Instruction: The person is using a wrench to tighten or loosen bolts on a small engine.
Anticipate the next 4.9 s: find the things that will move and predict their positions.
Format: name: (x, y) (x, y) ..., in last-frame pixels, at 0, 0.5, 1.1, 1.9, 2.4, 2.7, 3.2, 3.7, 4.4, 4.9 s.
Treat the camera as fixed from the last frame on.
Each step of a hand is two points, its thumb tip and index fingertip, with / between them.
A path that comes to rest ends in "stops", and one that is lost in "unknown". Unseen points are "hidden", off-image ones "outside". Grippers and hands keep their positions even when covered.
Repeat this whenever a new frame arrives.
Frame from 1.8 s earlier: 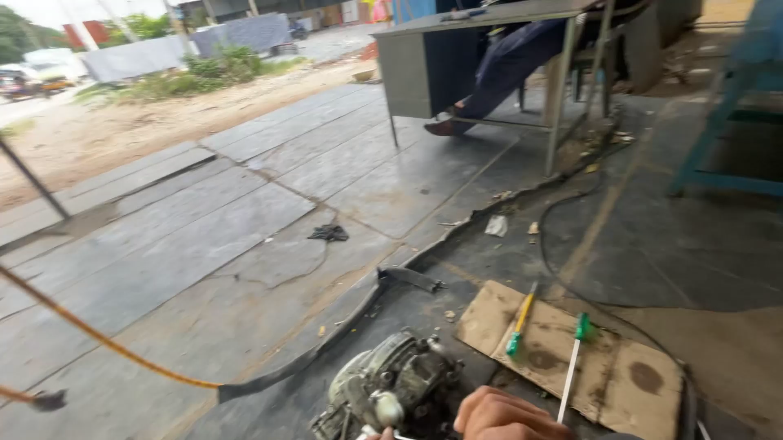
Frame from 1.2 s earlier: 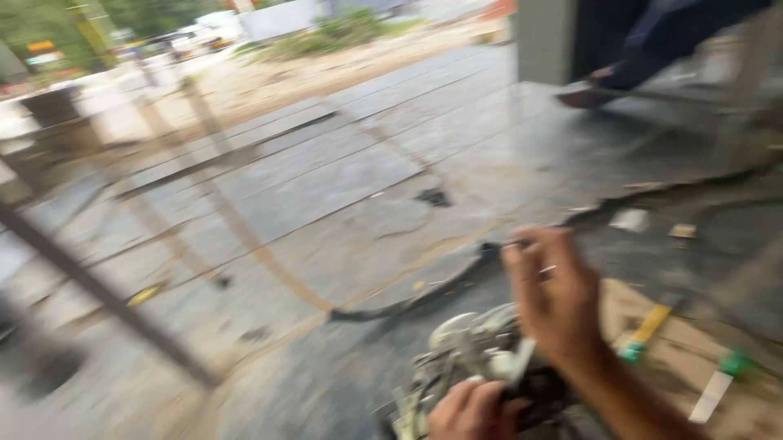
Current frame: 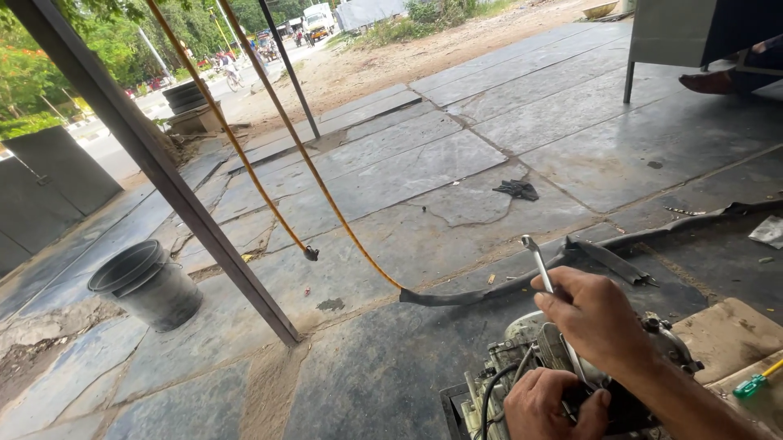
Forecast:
silver ring wrench: (554, 306) (568, 307) (585, 309) (549, 333) (530, 345) (607, 289) (708, 336) (771, 378) outside (779, 387)
left hand: (599, 393)/(577, 392) (603, 395)/(593, 389) (602, 395)/(585, 393) (592, 397)/(584, 380) (607, 397)/(590, 381) (603, 398)/(592, 383) (601, 397)/(575, 405) (607, 404)/(575, 412) (605, 396)/(585, 400) (606, 395)/(587, 400)

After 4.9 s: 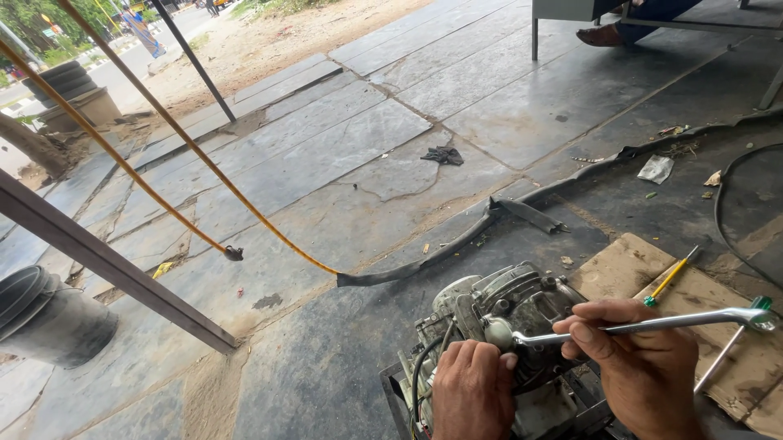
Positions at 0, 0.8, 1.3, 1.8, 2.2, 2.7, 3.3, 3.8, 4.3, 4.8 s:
right hand: (585, 327)/(583, 307) (595, 320)/(593, 299) (595, 320)/(591, 298) (589, 322)/(586, 304) (603, 317)/(590, 299) (609, 317)/(590, 302) (615, 317)/(593, 303) (620, 315)/(598, 300) (618, 316)/(597, 300) (610, 317)/(590, 302)

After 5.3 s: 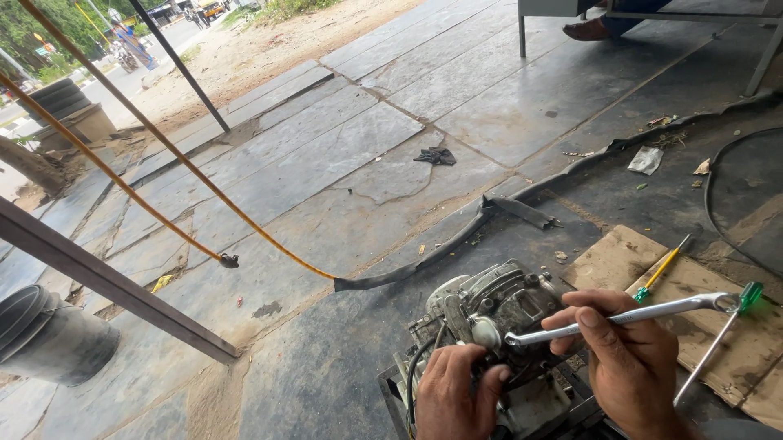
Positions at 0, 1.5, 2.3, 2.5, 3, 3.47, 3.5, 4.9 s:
silver ring wrench: (624, 318) (627, 316) (628, 317) (627, 317) (624, 318) (617, 319) (615, 317) (509, 394)
left hand: (498, 367)/(481, 359) (488, 368)/(483, 350) (486, 363)/(476, 343) (485, 360)/(476, 361) (492, 367)/(481, 353) (492, 368)/(485, 352) (492, 367)/(486, 352) (480, 363)/(486, 350)
right hand: (591, 311)/(573, 296) (596, 310)/(575, 295) (596, 310)/(577, 296) (593, 310)/(574, 297) (592, 310)/(574, 296) (585, 313)/(567, 297) (583, 312)/(565, 297) (507, 417)/(498, 408)

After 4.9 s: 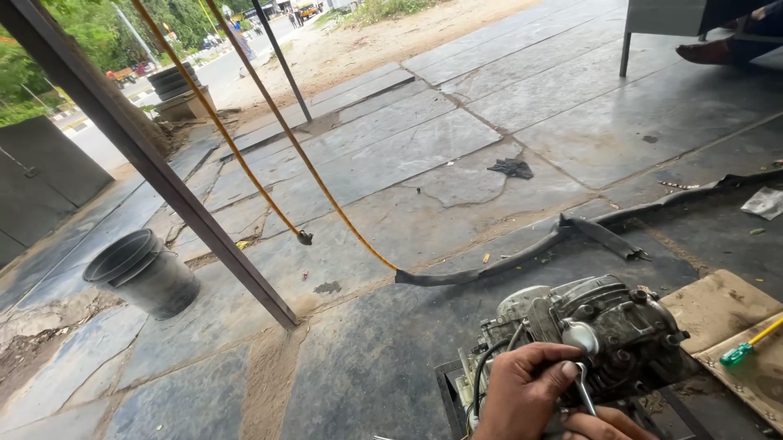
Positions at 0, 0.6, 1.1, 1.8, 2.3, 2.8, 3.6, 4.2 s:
silver ring wrench: (590, 409) (640, 327) (674, 378) (589, 398) (637, 320) (587, 407) (591, 403) (662, 364)
right hand: (577, 436)/(568, 423) (584, 316)/(596, 282) (604, 366)/(598, 355) (597, 401)/(594, 391) (611, 340)/(609, 332) (577, 429)/(577, 407) (582, 435)/(574, 414) (614, 337)/(580, 335)

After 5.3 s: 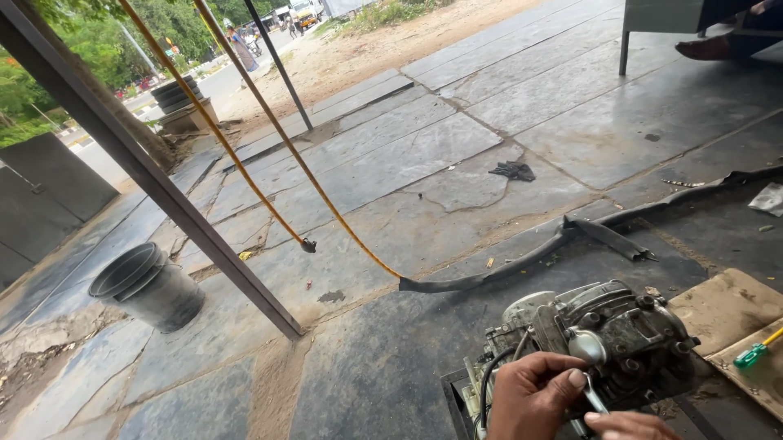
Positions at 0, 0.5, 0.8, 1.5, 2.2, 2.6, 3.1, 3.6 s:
silver ring wrench: (603, 413) (634, 311) (589, 412) (614, 296) (590, 420) (657, 420) (659, 365) (579, 411)
right hand: outside/(606, 423) (607, 320)/(616, 295) (589, 411)/(585, 396) (610, 309)/(605, 283) outside (615, 401)/(599, 378) (614, 372)/(600, 365) (579, 423)/(563, 403)

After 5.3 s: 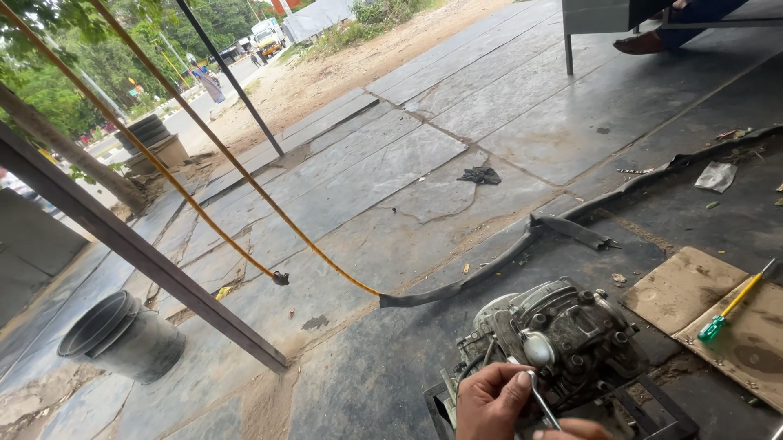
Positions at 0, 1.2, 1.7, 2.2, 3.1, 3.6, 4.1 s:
silver ring wrench: (553, 423) (557, 425) (569, 315) (566, 426) (580, 315) (589, 354) (558, 416)
right hand: outside/(544, 432) outside/(548, 436) (567, 319)/(566, 278) outside/(566, 433) (565, 309)/(559, 282) (549, 364)/(541, 357) (571, 436)/(562, 418)

